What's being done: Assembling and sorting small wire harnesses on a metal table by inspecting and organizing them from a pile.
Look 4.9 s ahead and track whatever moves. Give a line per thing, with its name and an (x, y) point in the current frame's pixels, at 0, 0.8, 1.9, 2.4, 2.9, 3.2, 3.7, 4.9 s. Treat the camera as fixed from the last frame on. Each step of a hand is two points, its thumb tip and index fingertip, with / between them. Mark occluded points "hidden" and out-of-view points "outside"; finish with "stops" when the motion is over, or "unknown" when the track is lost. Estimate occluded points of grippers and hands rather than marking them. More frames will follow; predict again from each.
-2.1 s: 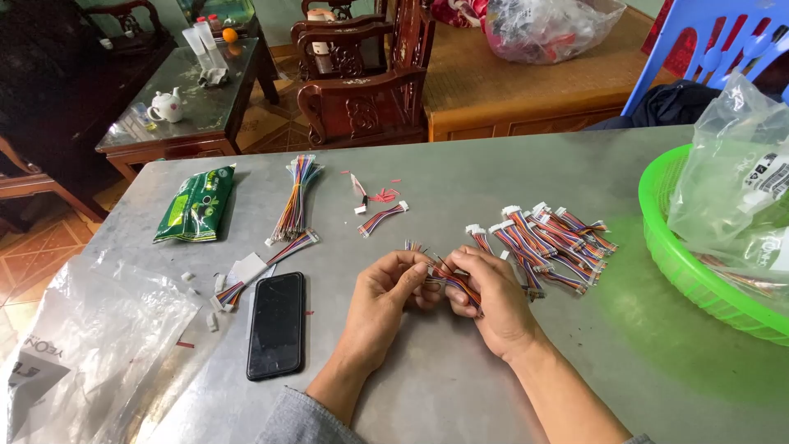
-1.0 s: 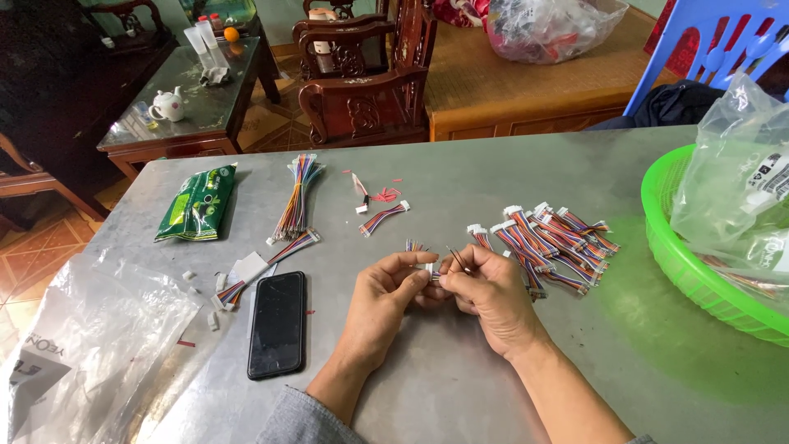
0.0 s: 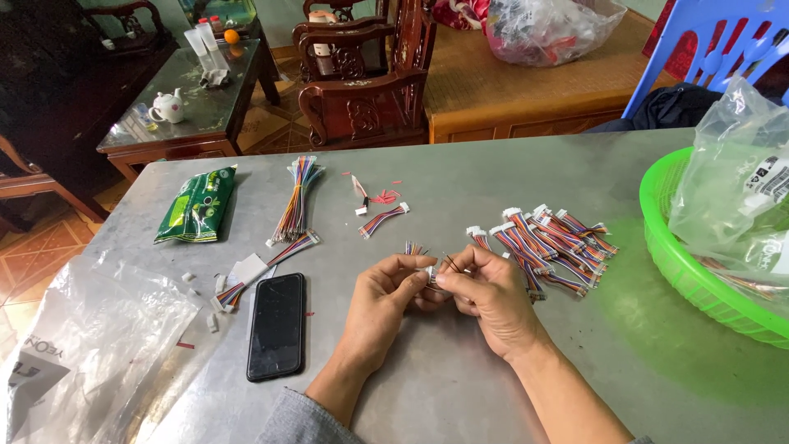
multicolored wire harness with white connectors: (441, 274) (441, 275) (440, 277) (441, 277) (439, 277) (438, 279) (437, 279) (484, 254)
small bunch of colored wires: (414, 249) (414, 249) (414, 249) (414, 249) (414, 249) (414, 249) (414, 249) (401, 264)
left hand: (426, 272)/(433, 264) (425, 272)/(437, 265) (427, 273)/(438, 267) (428, 274)/(441, 269) (427, 273)/(438, 271) (428, 274)/(438, 272) (428, 274)/(440, 271) (387, 289)/(393, 251)
right hand: (440, 277)/(453, 280) (442, 284)/(457, 285) (445, 283)/(462, 286) (441, 280)/(464, 285) (442, 272)/(455, 277) (445, 280)/(458, 285) (443, 285)/(456, 291) (474, 257)/(478, 240)

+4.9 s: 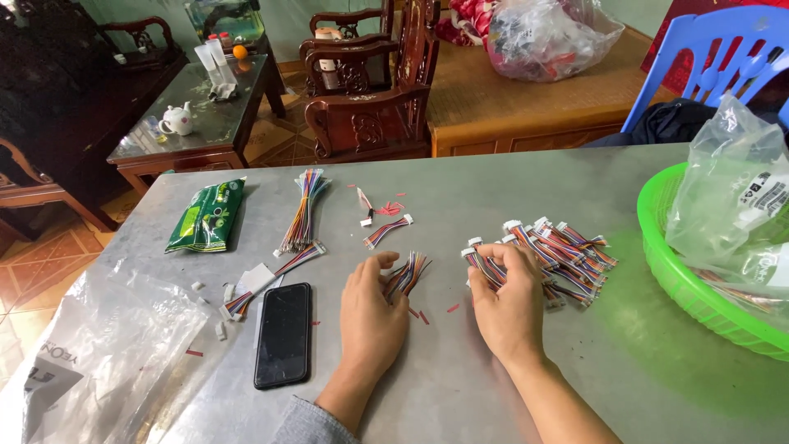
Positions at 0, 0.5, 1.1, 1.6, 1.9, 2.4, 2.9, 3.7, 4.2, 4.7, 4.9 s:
pile of multicolored wire harnesses: (557, 259) (557, 259) (516, 265) (464, 287) (458, 291) (460, 286) (462, 292) (455, 281) (456, 289) stops
small bunch of colored wires: (406, 275) (418, 280) (426, 277) hidden hidden hidden hidden hidden hidden hidden hidden
left hand: (391, 300)/(397, 262) (422, 298)/(416, 292) (414, 288)/(413, 280) (416, 291)/(410, 286) (418, 294)/(408, 279) (418, 291)/(426, 263) (410, 292)/(421, 276) (429, 294)/(433, 269) (422, 287)/(418, 260) (433, 325)/(443, 275) (423, 304)/(439, 275)
right hand: (477, 269)/(480, 252) (477, 266)/(473, 259) (518, 252)/(557, 228) (469, 304)/(480, 250) (472, 302)/(475, 262) (472, 279)/(464, 258) (463, 327)/(472, 234) (472, 290)/(464, 268) (466, 308)/(468, 251) (492, 301)/(473, 265) (483, 287)/(470, 273)

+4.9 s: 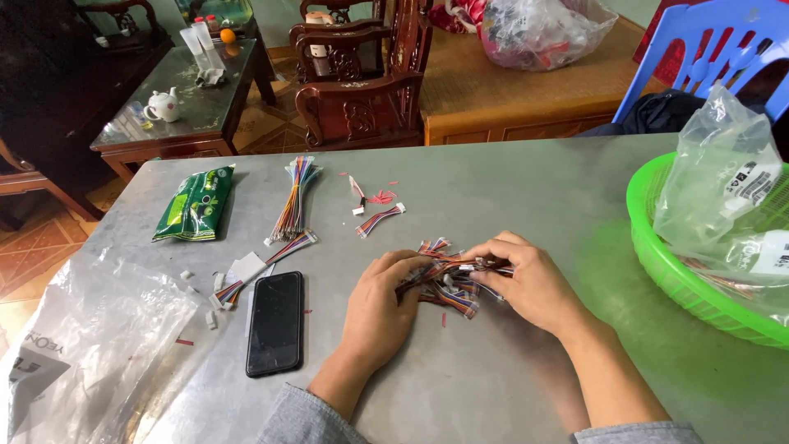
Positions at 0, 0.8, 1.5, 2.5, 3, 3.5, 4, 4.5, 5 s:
left hand: (414, 290)/(430, 262) (423, 305)/(433, 266) (415, 281)/(420, 258) (412, 296)/(421, 243) (412, 273)/(418, 266) (429, 283)/(436, 266) (413, 280)/(418, 284) (429, 287)/(429, 265) (414, 283)/(416, 268)
right hand: (473, 274)/(461, 260) (454, 297)/(451, 260) (469, 263)/(460, 251) (466, 275)/(456, 261) (482, 279)/(449, 263) (475, 283)/(445, 263) (474, 276)/(445, 261) (465, 280)/(439, 261) (471, 273)/(455, 256)

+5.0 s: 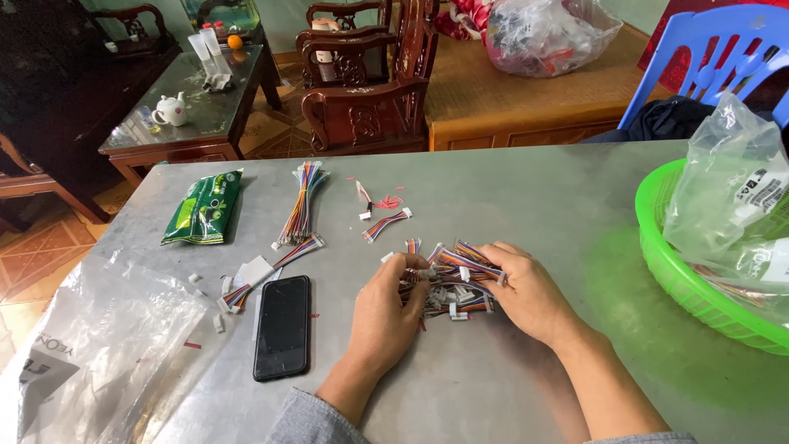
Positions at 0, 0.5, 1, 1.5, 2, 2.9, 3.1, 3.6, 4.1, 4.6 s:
pile of multicolored wire harnesses: (456, 281) (454, 281) (457, 279) (447, 283) (435, 282) (449, 274) (448, 266) (450, 264) (442, 264) (439, 255)
left hand: (421, 287)/(423, 272) (421, 277)/(423, 279) (445, 286)/(437, 291) (424, 275)/(415, 296) (326, 251)/(363, 265) (392, 248)/(396, 273) (400, 252)/(401, 273) (468, 329)/(435, 255) (437, 278)/(423, 271) (423, 280)/(429, 283)
right hand: (478, 278)/(463, 261) (474, 283)/(453, 263) (470, 279)/(451, 248) (495, 293)/(433, 257) (468, 279)/(454, 242) (511, 253)/(518, 250) (494, 254)/(496, 247) (491, 256)/(491, 241) (465, 265)/(463, 261) (498, 258)/(501, 266)

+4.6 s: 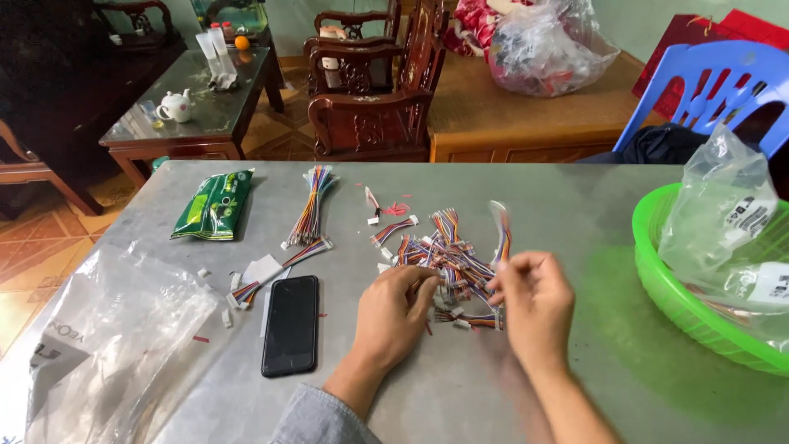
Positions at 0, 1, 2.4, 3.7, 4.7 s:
multicolored wire harness with white connectors: (502, 237) (449, 271) (465, 289) (452, 278) (451, 282)
left hand: (432, 281)/(437, 285) (441, 294)/(443, 286) (447, 308)/(452, 315) (429, 276)/(430, 267) (435, 277)/(441, 266)
right hand: (505, 264)/(508, 271) (445, 284)/(444, 285) (463, 274)/(462, 276) (474, 279)/(475, 280) (463, 287)/(464, 282)

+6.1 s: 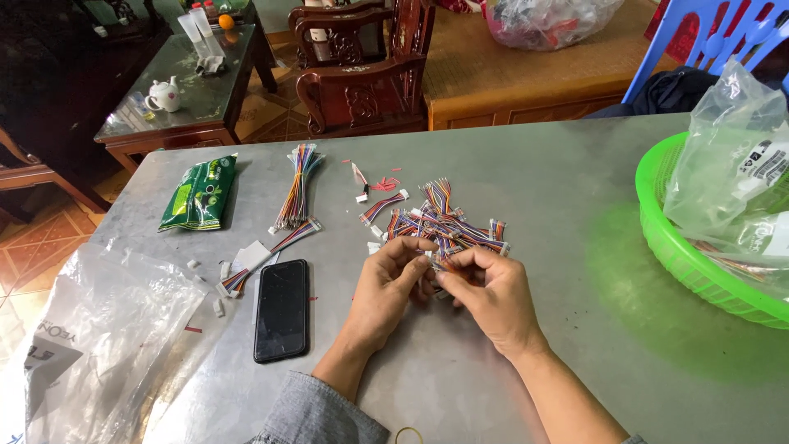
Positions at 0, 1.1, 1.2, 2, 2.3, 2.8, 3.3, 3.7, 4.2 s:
left hand: (426, 258)/(435, 248) (437, 273)/(444, 250) (438, 273)/(444, 250) (436, 273)/(445, 251) (431, 270)/(443, 254) (440, 261)/(445, 262) (438, 275)/(443, 254) (438, 277)/(444, 254) (439, 269)/(445, 260)

